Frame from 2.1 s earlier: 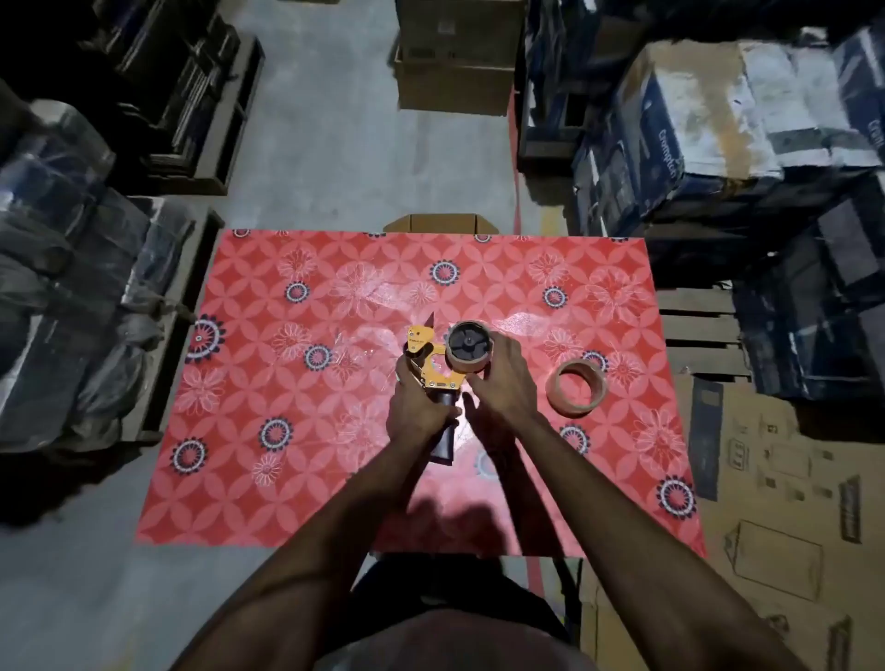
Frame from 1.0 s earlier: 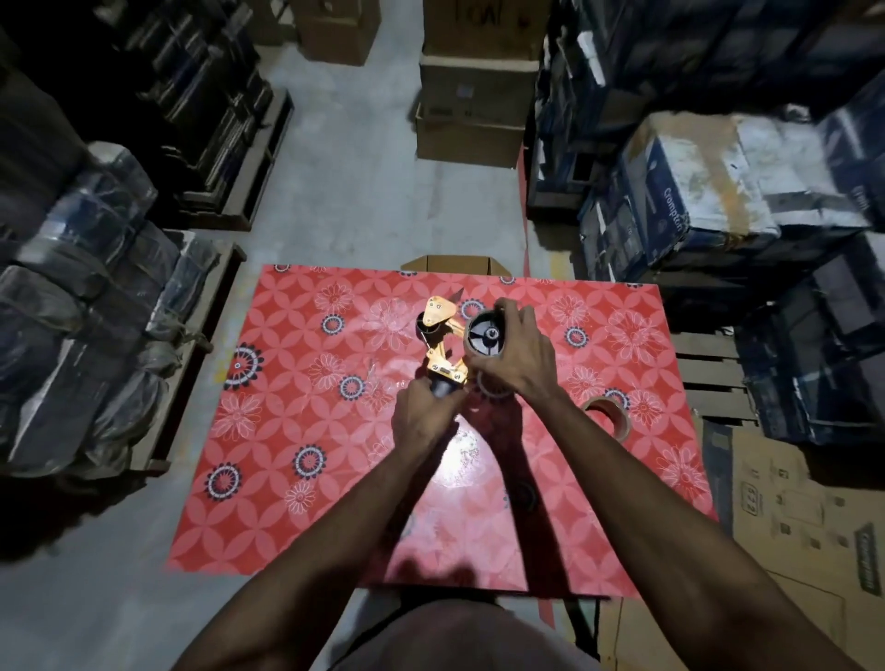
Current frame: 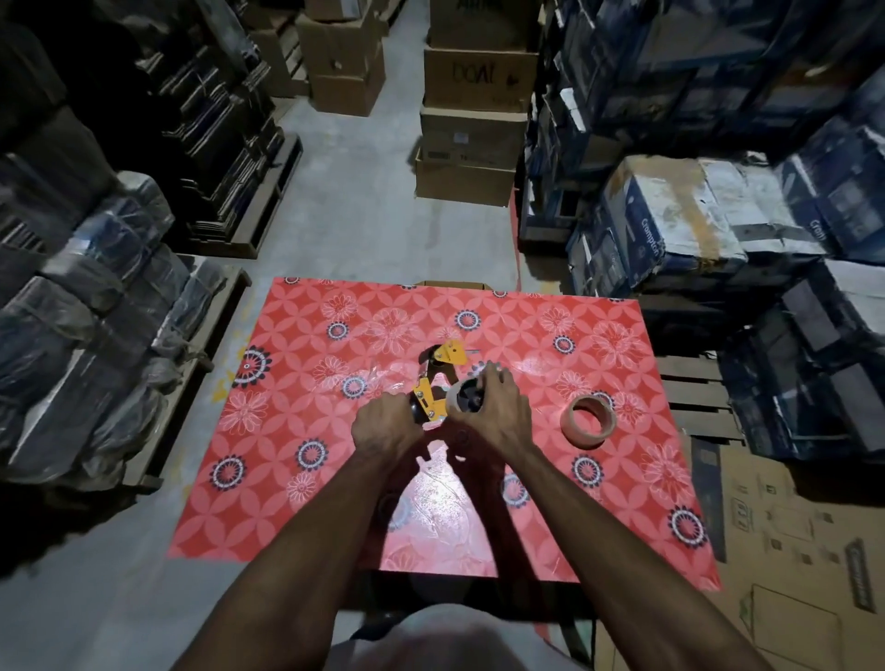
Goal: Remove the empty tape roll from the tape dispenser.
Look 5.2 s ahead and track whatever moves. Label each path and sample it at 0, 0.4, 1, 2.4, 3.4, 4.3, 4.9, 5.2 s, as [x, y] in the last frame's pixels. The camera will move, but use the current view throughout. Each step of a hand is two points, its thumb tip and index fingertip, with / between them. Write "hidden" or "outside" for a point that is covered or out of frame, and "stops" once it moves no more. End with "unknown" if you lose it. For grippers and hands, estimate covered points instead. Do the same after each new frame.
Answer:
yellow and black tape dispenser: [434, 392] [441, 398] [431, 401] [427, 394] [466, 373] [477, 383] [478, 363] [480, 359]
empty cardboard tape core: [469, 396] [480, 398] [468, 402] [539, 453] stops
left hand: [416, 424]/[404, 429] [421, 437]/[418, 442] [414, 436]/[405, 440] [442, 434]/[450, 434] [480, 419]/[472, 429] [471, 426]/[462, 417] [470, 409]/[440, 362] [466, 414]/[450, 349]
right hand: [452, 405]/[478, 384] [453, 418]/[492, 375] [446, 420]/[472, 383] [519, 469]/[542, 436] [473, 360]/[481, 354] [478, 365]/[492, 341] [491, 356]/[484, 356] [487, 369]/[482, 357]

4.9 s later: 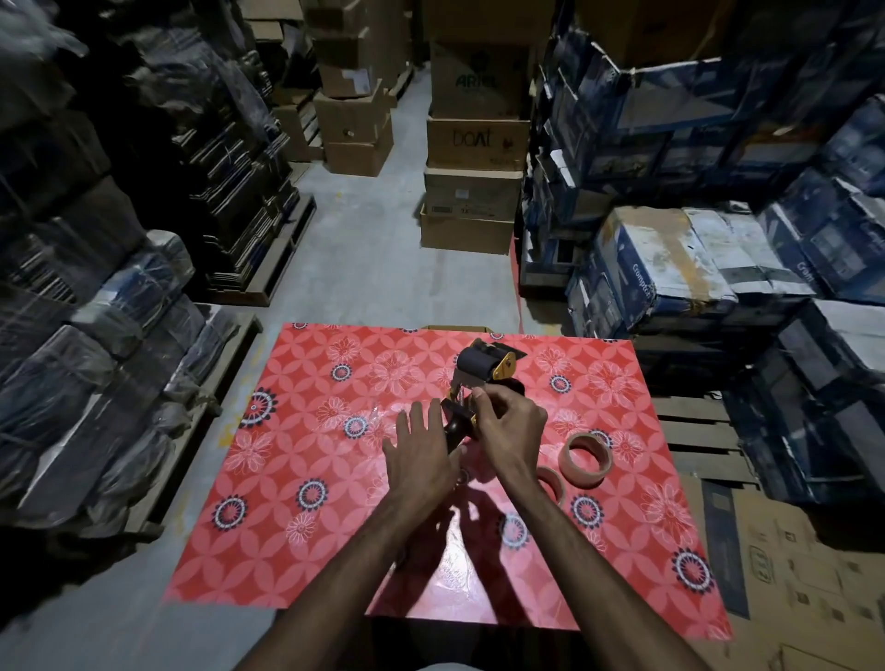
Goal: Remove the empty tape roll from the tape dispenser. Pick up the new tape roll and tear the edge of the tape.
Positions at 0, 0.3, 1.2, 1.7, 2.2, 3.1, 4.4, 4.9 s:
yellow and black tape dispenser: [470, 398] [472, 395] [472, 392] [480, 394] [467, 403] [460, 436] [464, 451] [464, 451]
roll of clear packing tape: [585, 459] [585, 459] [585, 459] [585, 459] [585, 459] [585, 459] [585, 455] [582, 418]
left hand: [463, 444]/[434, 398] [460, 448]/[443, 386] [438, 452]/[438, 378] [468, 443]/[450, 387] [465, 445]/[414, 386] [438, 475]/[446, 421] [575, 467]/[563, 449] [565, 441]/[570, 391]
right hand: [481, 391]/[475, 391] [478, 404]/[473, 392] [456, 411]/[448, 417] [460, 401]/[460, 411] [451, 418]/[460, 419] [460, 453]/[463, 424] [574, 474]/[590, 429] [565, 426]/[584, 392]

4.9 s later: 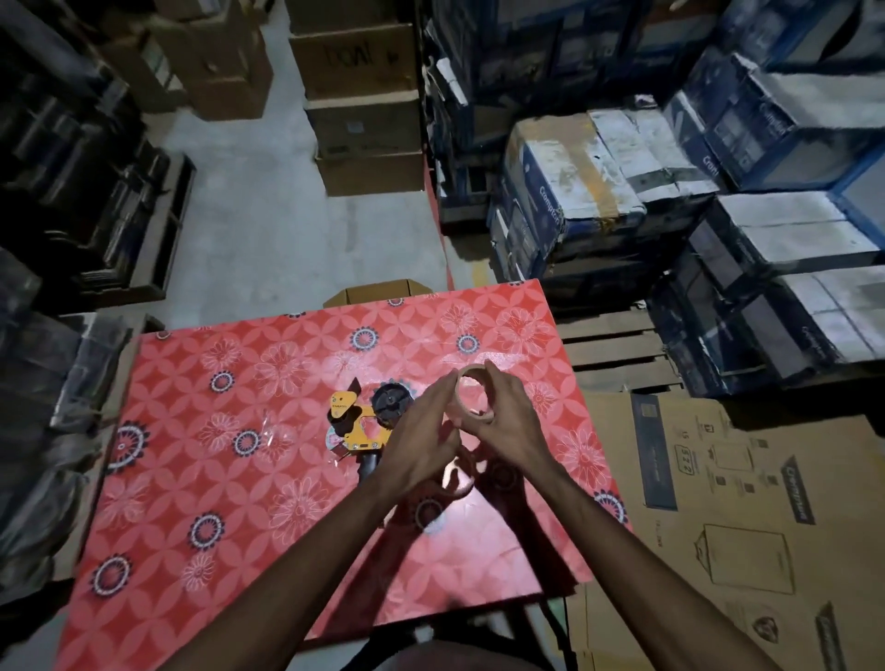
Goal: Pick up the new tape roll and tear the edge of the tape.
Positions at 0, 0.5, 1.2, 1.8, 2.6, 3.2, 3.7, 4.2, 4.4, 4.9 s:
roll of clear packing tape: [473, 396] [341, 402] [321, 436] [339, 429] [320, 441] [334, 434] [344, 445] stops
left hand: [457, 427]/[456, 370] [343, 410]/[313, 359] [286, 429]/[292, 414] [300, 430]/[311, 416] [303, 443]/[318, 415] [319, 430]/[312, 396] [323, 447]/[317, 421] [311, 430]/[313, 418] [316, 426]/[312, 416] [313, 435]/[309, 433]
right hand: [452, 413]/[471, 368] [352, 393]/[354, 383] [336, 411]/[328, 417] [355, 391]/[341, 387] [322, 420]/[327, 441] [340, 417]/[343, 451] [331, 437]/[358, 464] [333, 433]/[363, 462] [338, 432]/[361, 454] [338, 440]/[361, 459]

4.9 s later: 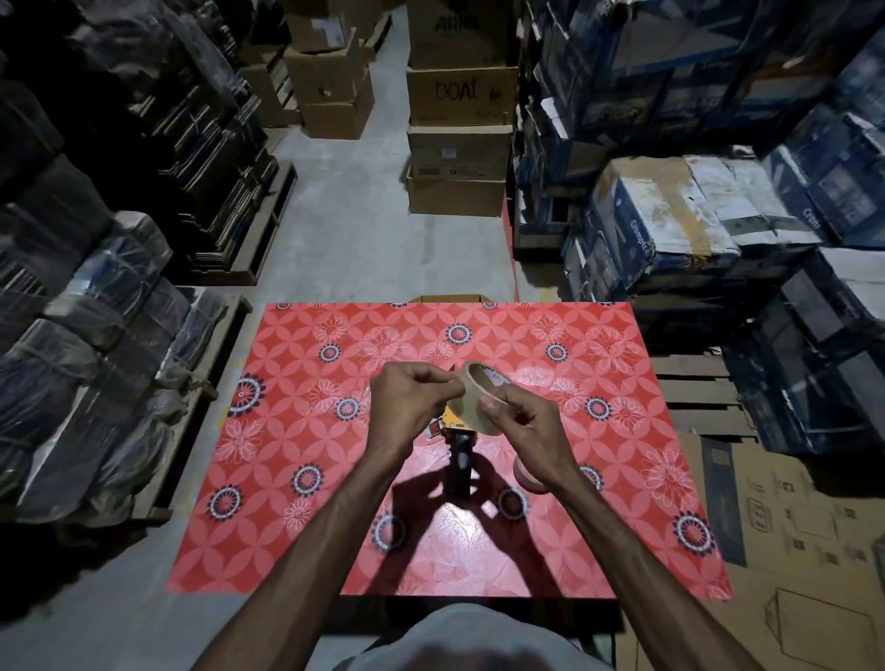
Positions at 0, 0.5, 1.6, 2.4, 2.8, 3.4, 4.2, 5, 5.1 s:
left hand: [458, 388]/[459, 384] [459, 384]/[462, 383] [466, 399]/[472, 372] [474, 394]/[474, 347] [467, 388]/[453, 356] [457, 386]/[460, 394] [440, 404]/[443, 415] [459, 400]/[458, 405] [474, 398]/[460, 404]
right hand: [485, 393]/[493, 419] [491, 394]/[497, 419] [483, 389]/[494, 418] [491, 382]/[499, 408] [490, 366]/[498, 401] [478, 377]/[472, 361] [495, 387]/[488, 393] stops

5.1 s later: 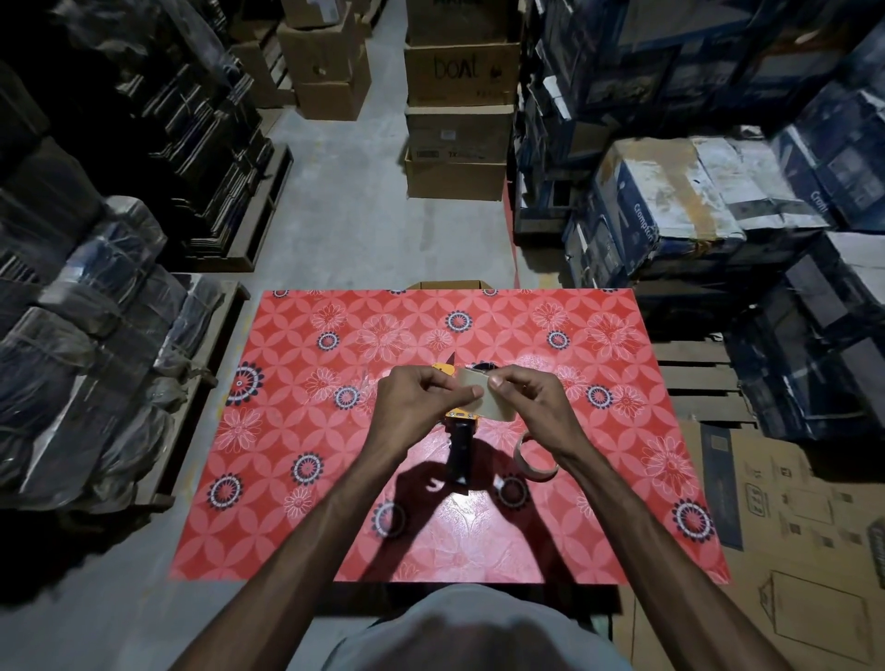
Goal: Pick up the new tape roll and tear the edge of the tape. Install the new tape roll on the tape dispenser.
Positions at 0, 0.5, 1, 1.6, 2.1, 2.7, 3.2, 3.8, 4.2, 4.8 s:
roll of clear packing tape: [487, 394] [488, 391] [491, 392] [497, 406] [504, 421] [492, 437] [470, 436] [478, 375] stops
left hand: [474, 389]/[460, 395] [482, 391]/[464, 398] [468, 396]/[466, 404] [454, 408]/[453, 412] [439, 405]/[439, 407] [438, 425]/[432, 429] [423, 419]/[424, 422] [439, 382]/[444, 385] [439, 383]/[441, 389] [428, 379]/[442, 377]
right hand: [495, 380]/[484, 382] [493, 379]/[484, 378] [491, 385]/[484, 379] [512, 402]/[503, 402] [518, 421]/[508, 416] [476, 458]/[484, 383] [460, 460]/[481, 397] [476, 393]/[466, 352] [476, 393]/[462, 358] [480, 395]/[466, 359]

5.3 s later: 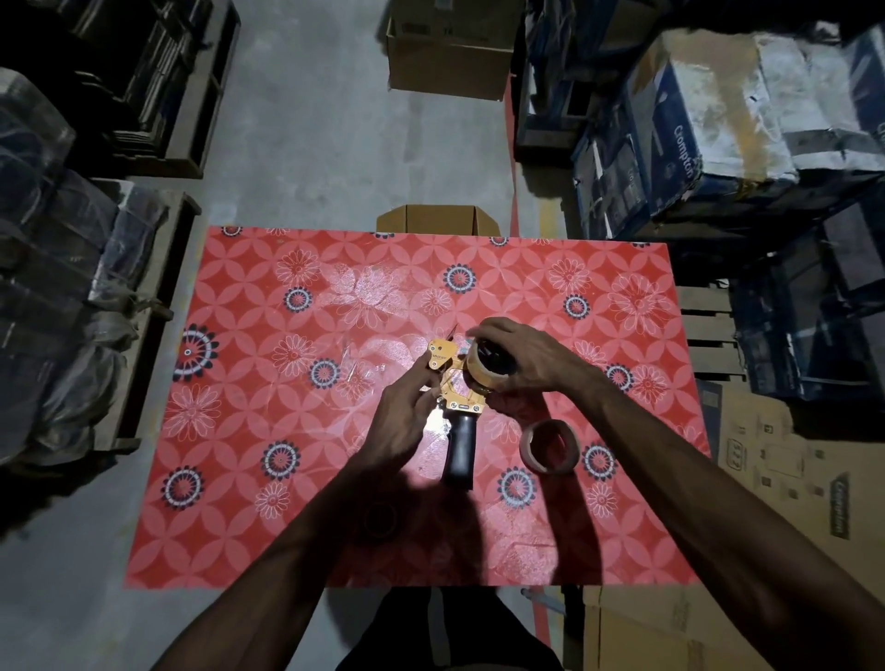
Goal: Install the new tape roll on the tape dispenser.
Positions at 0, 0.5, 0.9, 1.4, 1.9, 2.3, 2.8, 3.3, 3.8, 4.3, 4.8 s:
roll of clear packing tape: [491, 362] [489, 361] [488, 363] [482, 368] [482, 368] [480, 370] [488, 364] [480, 360] [473, 361] stops
left hand: [438, 381]/[436, 397] [437, 395]/[443, 400] [428, 394]/[431, 400] [420, 397]/[424, 385] [414, 392]/[413, 397] [402, 386]/[404, 387] [402, 387]/[405, 391] [407, 403]/[408, 409] [405, 408]/[409, 411] [359, 437]/[362, 443] [368, 453]/[392, 442]
right hand: [494, 389]/[472, 329] [493, 387]/[472, 330] [486, 392]/[473, 335] [484, 399]/[465, 347] [487, 399]/[465, 344] [482, 400]/[465, 341] [445, 434]/[454, 392] [477, 438]/[477, 396] [480, 443]/[478, 396] [505, 455]/[478, 396] [501, 449]/[477, 392]

